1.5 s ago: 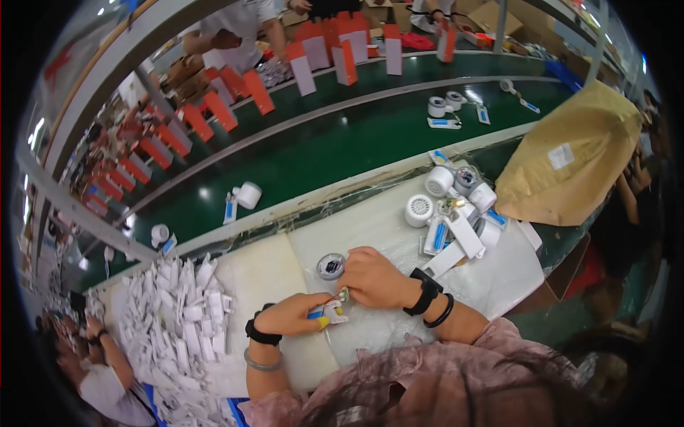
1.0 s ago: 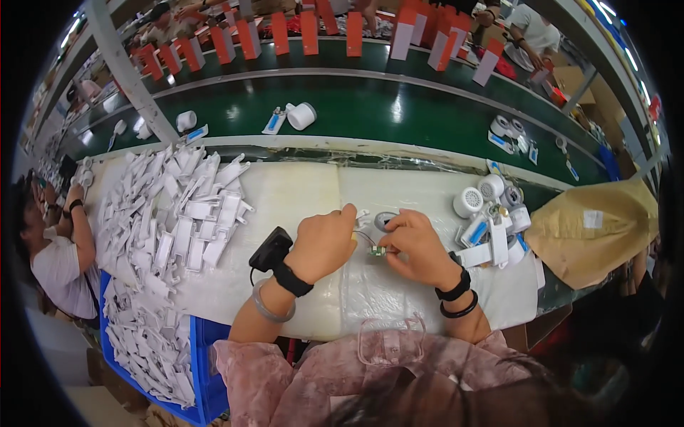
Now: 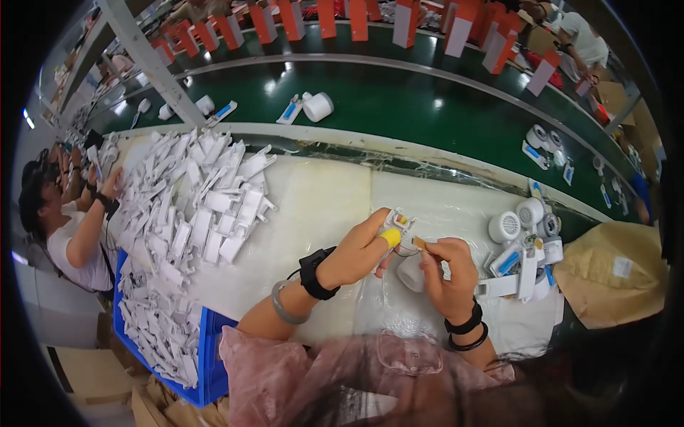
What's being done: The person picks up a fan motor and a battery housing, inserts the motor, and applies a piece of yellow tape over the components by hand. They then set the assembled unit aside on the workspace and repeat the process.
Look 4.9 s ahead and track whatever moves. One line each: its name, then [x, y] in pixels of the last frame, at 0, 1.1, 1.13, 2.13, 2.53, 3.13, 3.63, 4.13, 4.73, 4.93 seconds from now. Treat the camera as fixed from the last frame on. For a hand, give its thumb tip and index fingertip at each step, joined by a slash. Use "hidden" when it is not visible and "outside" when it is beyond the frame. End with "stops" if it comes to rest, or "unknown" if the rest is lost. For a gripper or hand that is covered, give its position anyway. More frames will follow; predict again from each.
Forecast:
white mini fan head wired to battery housing: [402, 240] [413, 248] [412, 248] [415, 254] [414, 253] [412, 255] [416, 253] [415, 257] [410, 256] [417, 256]
left hand: [392, 236]/[404, 226] [403, 262]/[415, 243] [404, 262]/[415, 242] [403, 268]/[415, 245] [417, 265]/[423, 241] [414, 256]/[417, 247] [418, 263]/[419, 244] [413, 263]/[416, 251] [409, 264]/[411, 251] [413, 268]/[414, 245]

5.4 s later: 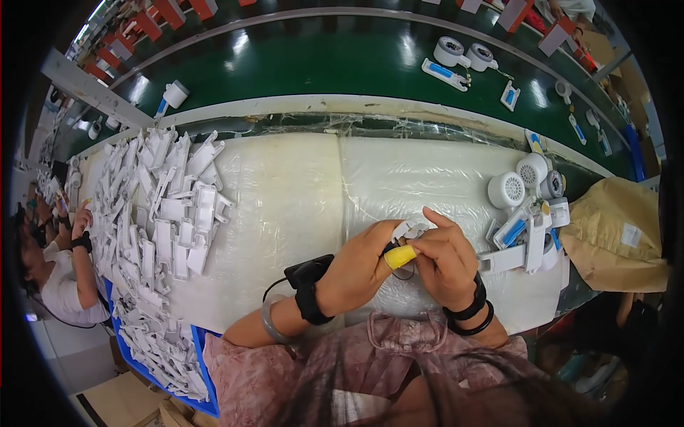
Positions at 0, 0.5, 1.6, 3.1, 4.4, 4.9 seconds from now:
white mini fan head wired to battery housing: [405, 239] [403, 243] [309, 163] [242, 44] stops
white mini fan head wired to battery housing: [448, 61] [448, 61] [448, 61] [404, 64] [415, 262] [412, 227]
left hand: [403, 251]/[404, 227] [399, 248]/[403, 233] [294, 102]/[335, 120] [397, 102]/[391, 70] [373, 291]/[395, 242] [372, 231]/[368, 201]
right hand: [413, 244]/[414, 244] [411, 248]/[412, 246] [357, 291]/[363, 288] [358, 275]/[369, 272] [392, 264]/[401, 244] [400, 251]/[404, 244]

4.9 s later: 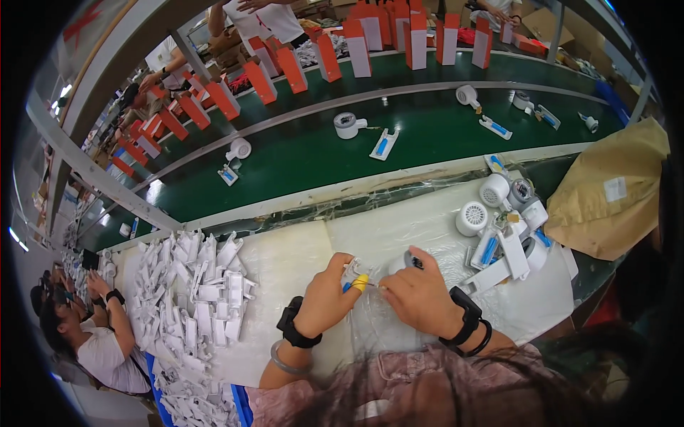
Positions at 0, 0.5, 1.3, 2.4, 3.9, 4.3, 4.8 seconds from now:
left hand: [362, 286]/[355, 264] [354, 263]/[361, 251] [372, 291]/[379, 263] [376, 296]/[382, 266] [386, 292]/[387, 263] [385, 286]/[385, 262] [378, 286]/[384, 270]
right hand: [387, 295]/[386, 288] [394, 277]/[394, 270] [395, 283]/[392, 279] [398, 287]/[392, 281] stops

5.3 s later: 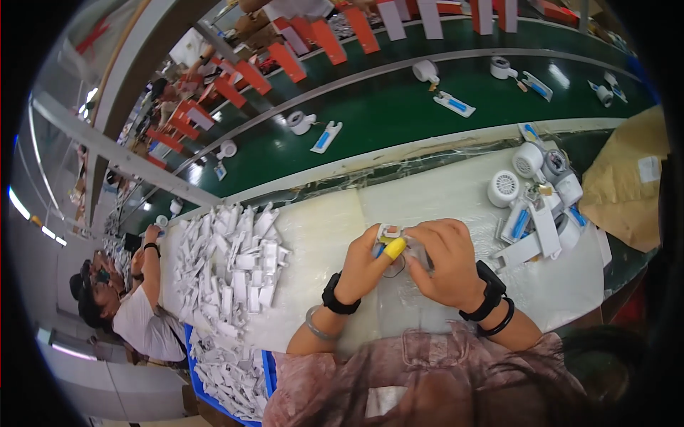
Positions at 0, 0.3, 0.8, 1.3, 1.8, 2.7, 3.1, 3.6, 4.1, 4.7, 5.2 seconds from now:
white mini fan head wired to battery housing: [397, 243] [391, 228] [325, 111] stops
white mini fan head wired to battery housing: [312, 128] [312, 128] [293, 128] [294, 136] [312, 252] [341, 221] [344, 220] [338, 214] [330, 215] [338, 212] [339, 214]
left hand: [398, 244]/[396, 232] [393, 218]/[392, 213] [325, 129]/[312, 128] [331, 140]/[321, 137] [348, 265]/[371, 229] [375, 239]/[379, 217] [376, 227]/[388, 214] [386, 239]/[393, 218] [381, 235]/[377, 217] [387, 241]/[392, 219] [388, 247]/[394, 224]
right hand: [415, 258]/[411, 234] [418, 252]/[413, 227] [426, 242]/[420, 226] [389, 242]/[375, 221] [376, 243]/[365, 223] [406, 241]/[406, 231] [408, 230]/[406, 219] [408, 233]/[404, 226] [409, 231]/[408, 224] [409, 236]/[403, 229] [407, 237]/[402, 230]

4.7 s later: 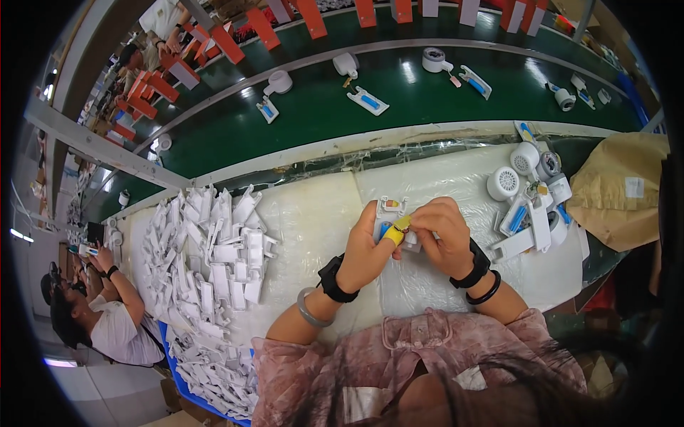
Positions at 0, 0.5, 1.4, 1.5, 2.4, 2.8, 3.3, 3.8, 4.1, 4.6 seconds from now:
left hand: [392, 232]/[397, 208] [391, 238]/[399, 214] [404, 236]/[399, 215] stops

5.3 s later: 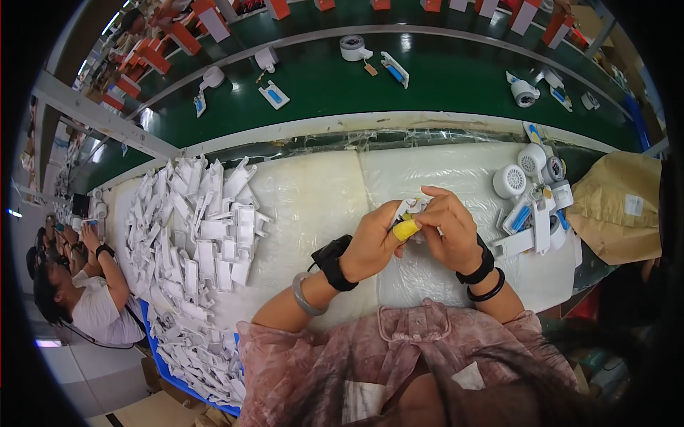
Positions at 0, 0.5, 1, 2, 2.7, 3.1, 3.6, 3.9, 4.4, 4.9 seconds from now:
white mini fan head wired to battery housing: [410, 216] [410, 211] [402, 207] [378, 72] [342, 43] stops
white mini fan head wired to battery housing: [269, 77] [269, 77] [269, 77] [236, 87] [249, 88] [317, 217] [332, 235] [333, 238] [362, 214] [350, 207]
left hand: [410, 223]/[415, 207] [411, 221]/[416, 215] [409, 218]/[416, 212] [249, 95]/[238, 101] [271, 93]/[263, 88] [329, 214]/[347, 184] [338, 205]/[337, 176] [349, 198]/[349, 165] [358, 206]/[364, 185] [355, 201]/[371, 174]
right hand: [422, 220]/[418, 220] [419, 222]/[417, 221] [417, 222]/[415, 218] [405, 92]/[406, 75] [359, 179]/[349, 152] [364, 188]/[353, 162] [380, 220]/[381, 209] [370, 238]/[367, 230] [390, 191]/[397, 185] [387, 198]/[386, 190]

